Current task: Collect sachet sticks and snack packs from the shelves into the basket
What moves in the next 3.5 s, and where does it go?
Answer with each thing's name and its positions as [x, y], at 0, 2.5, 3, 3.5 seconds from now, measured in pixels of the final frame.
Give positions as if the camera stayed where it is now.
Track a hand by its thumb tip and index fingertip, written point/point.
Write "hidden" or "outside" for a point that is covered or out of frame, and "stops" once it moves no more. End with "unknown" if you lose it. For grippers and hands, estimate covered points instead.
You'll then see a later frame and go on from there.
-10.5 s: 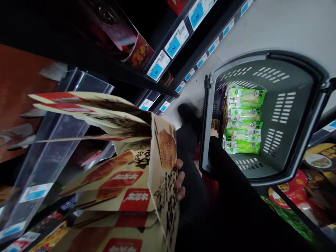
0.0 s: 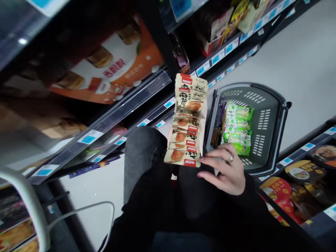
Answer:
right hand: [201, 169]/[202, 160] [214, 137]/[214, 138] [215, 138]/[215, 134] [182, 160]/[182, 153]

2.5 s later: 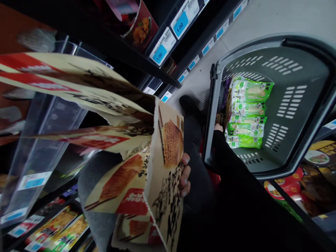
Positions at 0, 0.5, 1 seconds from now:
right hand: [215, 127]/[215, 127] [221, 193]/[220, 190] outside/[160, 236]

